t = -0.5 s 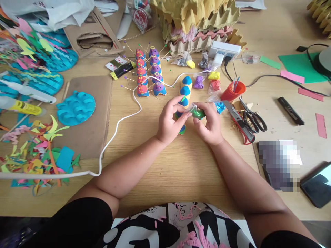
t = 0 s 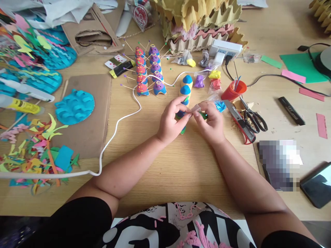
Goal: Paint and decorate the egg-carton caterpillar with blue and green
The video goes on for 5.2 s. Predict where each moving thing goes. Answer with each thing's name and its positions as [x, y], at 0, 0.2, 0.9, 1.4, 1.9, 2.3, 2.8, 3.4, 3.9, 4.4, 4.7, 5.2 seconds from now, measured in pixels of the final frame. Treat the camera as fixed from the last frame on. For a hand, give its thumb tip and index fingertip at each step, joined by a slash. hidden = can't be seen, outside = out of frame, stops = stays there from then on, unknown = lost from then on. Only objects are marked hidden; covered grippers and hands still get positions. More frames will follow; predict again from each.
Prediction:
plastic bag of green clay: [199, 112] [197, 112] [196, 113] [198, 112] [210, 109] stops
small piece of green clay: [184, 101] [184, 101] [185, 104] [184, 102] [187, 106] [192, 112] [188, 114] [194, 112] [194, 113] [190, 112] [192, 113] [197, 108]
thin blue sculpting tool: hidden hidden hidden hidden hidden [201, 122] [201, 120] hidden hidden [206, 118] stops
left hand: [191, 114]/[187, 97] [190, 114]/[186, 98] [190, 115]/[187, 100] [189, 114]/[185, 98] [173, 107]/[188, 106] [171, 107]/[189, 112] [185, 110]/[190, 108] [191, 115]/[192, 109] [195, 120]/[195, 110] [194, 115]/[193, 108] [194, 116]/[193, 108] [189, 111]/[188, 109]
right hand: [193, 112]/[192, 113] [195, 111]/[192, 112] [193, 112]/[193, 114] [191, 112]/[193, 114] [200, 105]/[205, 96] [189, 114]/[188, 106] [193, 114]/[188, 115] [193, 114]/[191, 118] [197, 112]/[194, 121] [194, 111]/[194, 117] [194, 111]/[192, 118] [199, 106]/[196, 109]

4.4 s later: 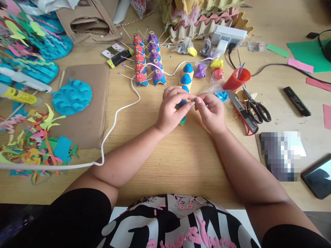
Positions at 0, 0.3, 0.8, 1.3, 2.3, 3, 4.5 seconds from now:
blue and green egg-carton caterpillar: [185, 88] [185, 88] [185, 88] [185, 88] [187, 88] [192, 87] [194, 87]
small piece of green clay: [190, 101] [193, 101] [198, 96] [200, 94] hidden hidden hidden
left hand: [195, 104]/[194, 97] [195, 105]/[194, 97] [190, 98]/[188, 98] [181, 91]/[182, 88] [180, 87]/[179, 91] [184, 89]/[183, 87] [189, 90]/[186, 93]
right hand: [195, 97]/[195, 107] [194, 97]/[193, 107] [201, 93]/[197, 98] [195, 93]/[195, 93] [193, 91]/[196, 102] [205, 80]/[201, 97] [206, 80]/[202, 97]

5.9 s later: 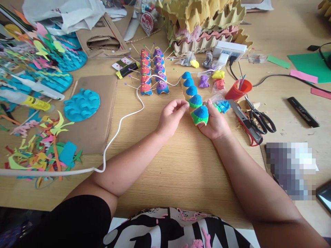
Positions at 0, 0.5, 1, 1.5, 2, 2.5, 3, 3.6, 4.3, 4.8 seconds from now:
blue and green egg-carton caterpillar: [194, 98] [194, 97] [194, 97] [193, 97] [192, 97] [188, 90] stops
small piece of green clay: hidden hidden hidden hidden hidden [200, 106] [200, 105] [195, 107] stops
left hand: [191, 102]/[186, 104] [194, 106]/[189, 107] [189, 98]/[184, 101] [196, 101]/[190, 112] [189, 96]/[188, 106] [186, 97]/[188, 101] [185, 96]/[186, 102] [184, 98]/[186, 102] [181, 102]/[188, 100] [182, 100]/[189, 101]
right hand: [205, 92]/[204, 106] [208, 91]/[204, 107] [207, 93]/[202, 107] [207, 93]/[203, 107] [204, 95]/[201, 107] [201, 102]/[201, 106] [201, 102]/[203, 106] [197, 103]/[199, 110] [195, 105]/[198, 109] [196, 107]/[194, 110]

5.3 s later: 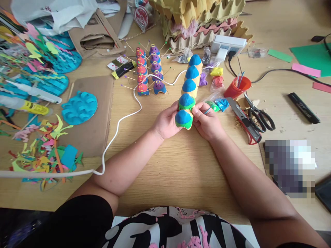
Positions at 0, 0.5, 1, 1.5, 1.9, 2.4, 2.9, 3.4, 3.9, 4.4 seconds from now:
right hand: [193, 107]/[195, 112] [193, 107]/[195, 112] [196, 105]/[197, 112] [210, 91]/[199, 105] [210, 98]/[207, 107] [201, 103]/[202, 108] [197, 106]/[199, 109] [196, 106]/[201, 110] [201, 104]/[203, 110] [195, 106]/[201, 109]

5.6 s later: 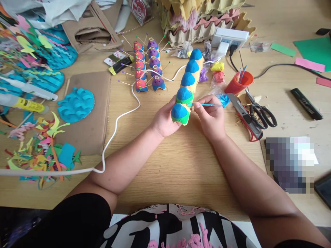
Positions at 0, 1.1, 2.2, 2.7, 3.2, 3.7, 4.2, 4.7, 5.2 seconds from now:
right hand: [194, 102]/[199, 106] [201, 99]/[202, 105] [200, 99]/[202, 104] [201, 99]/[203, 105] [196, 102]/[198, 108] [197, 103]/[200, 107] [194, 103]/[198, 107] [198, 102]/[200, 105] [194, 104]/[197, 106]

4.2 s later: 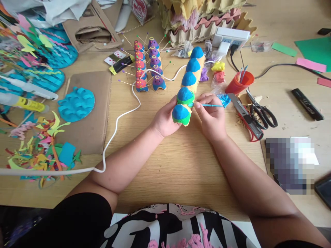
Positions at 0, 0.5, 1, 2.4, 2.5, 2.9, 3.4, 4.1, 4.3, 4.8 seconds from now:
left hand: [181, 95]/[186, 88] [178, 95]/[185, 87] [178, 94]/[184, 93] [178, 94]/[184, 92] [177, 94]/[183, 92] [178, 94]/[186, 91] [178, 95]/[184, 91] [178, 95]/[186, 92] [179, 96]/[184, 91] [181, 98]/[185, 95]
right hand: [194, 102]/[198, 107] [199, 102]/[201, 105] [195, 104]/[197, 106] [196, 104]/[198, 106] [199, 103]/[200, 106] [197, 102]/[200, 105] [202, 100]/[203, 103] [198, 104]/[198, 105] [196, 104]/[198, 105] [195, 104]/[198, 104]

